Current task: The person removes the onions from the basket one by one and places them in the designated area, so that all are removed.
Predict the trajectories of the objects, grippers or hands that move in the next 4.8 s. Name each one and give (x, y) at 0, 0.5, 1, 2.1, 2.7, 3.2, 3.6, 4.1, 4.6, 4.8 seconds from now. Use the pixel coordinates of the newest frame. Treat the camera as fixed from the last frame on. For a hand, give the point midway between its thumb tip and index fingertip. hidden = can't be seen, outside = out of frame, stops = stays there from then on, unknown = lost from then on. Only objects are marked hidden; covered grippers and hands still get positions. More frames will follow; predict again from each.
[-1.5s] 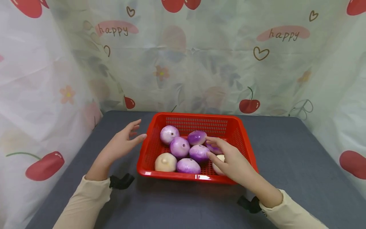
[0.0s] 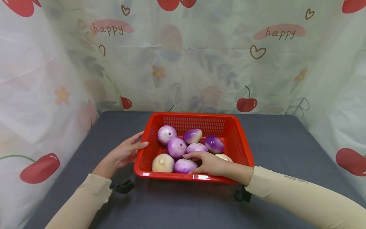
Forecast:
purple onion: (186, 167) (186, 168) (186, 168) (215, 131) (249, 121) (257, 123) (260, 123) (257, 128) (254, 131) (253, 131)
right hand: (185, 162) (185, 164) (185, 164) (220, 129) (248, 117) (254, 119) (257, 120) (256, 127) (252, 130) (252, 130)

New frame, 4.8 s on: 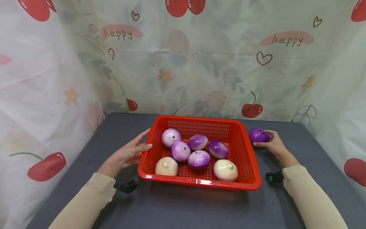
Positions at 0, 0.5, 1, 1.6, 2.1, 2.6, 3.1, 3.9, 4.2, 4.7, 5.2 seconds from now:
purple onion: (199, 160) (199, 160) (199, 160) (199, 160) (199, 160) (199, 160) (200, 160) (200, 168) (203, 158) (232, 133) (270, 116)
right hand: (257, 135) (257, 136) (256, 135) (266, 115) (228, 127) (203, 149) (198, 156) (195, 167) (200, 157) (227, 131) (266, 114)

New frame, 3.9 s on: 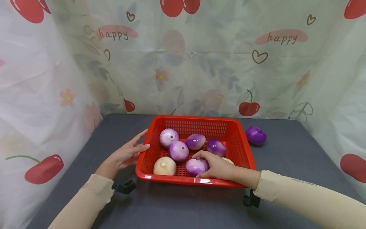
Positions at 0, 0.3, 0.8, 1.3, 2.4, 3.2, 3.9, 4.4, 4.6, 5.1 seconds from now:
purple onion: (197, 167) (200, 157) (228, 132) (266, 114) (284, 130) (276, 135) stops
right hand: (193, 166) (197, 156) (224, 130) (262, 112) (281, 128) (275, 134) (275, 135) (274, 134) (275, 134) (281, 119)

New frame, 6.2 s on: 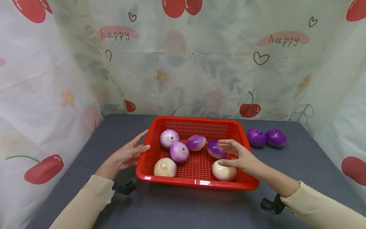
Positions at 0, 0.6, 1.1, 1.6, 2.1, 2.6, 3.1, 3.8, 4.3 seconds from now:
cream-white onion: (224, 170) (222, 170) (215, 172) (212, 172) (212, 172) (211, 172) (212, 172) (236, 133) (266, 119)
right hand: (218, 149) (213, 157) (210, 164) (207, 170) (207, 171) (207, 171) (207, 171) (233, 132) (263, 116)

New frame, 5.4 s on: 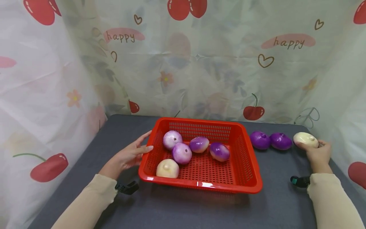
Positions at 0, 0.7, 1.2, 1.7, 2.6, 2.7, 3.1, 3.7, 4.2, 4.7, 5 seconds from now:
right hand: (305, 140) (304, 144) (303, 145) (304, 145) (307, 144) (308, 140) (294, 110) (222, 100) (185, 128) (182, 141) (181, 144)

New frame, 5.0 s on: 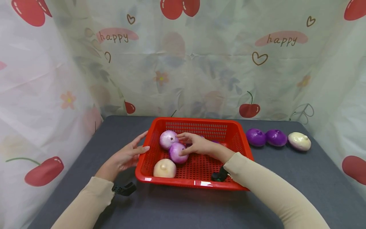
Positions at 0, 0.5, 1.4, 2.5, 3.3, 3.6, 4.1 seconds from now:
purple onion: (179, 153) (182, 158) (194, 120) (267, 129) (260, 151) stops
right hand: (178, 144) (178, 157) (192, 119) (262, 128) (256, 148) (256, 149) (258, 151)

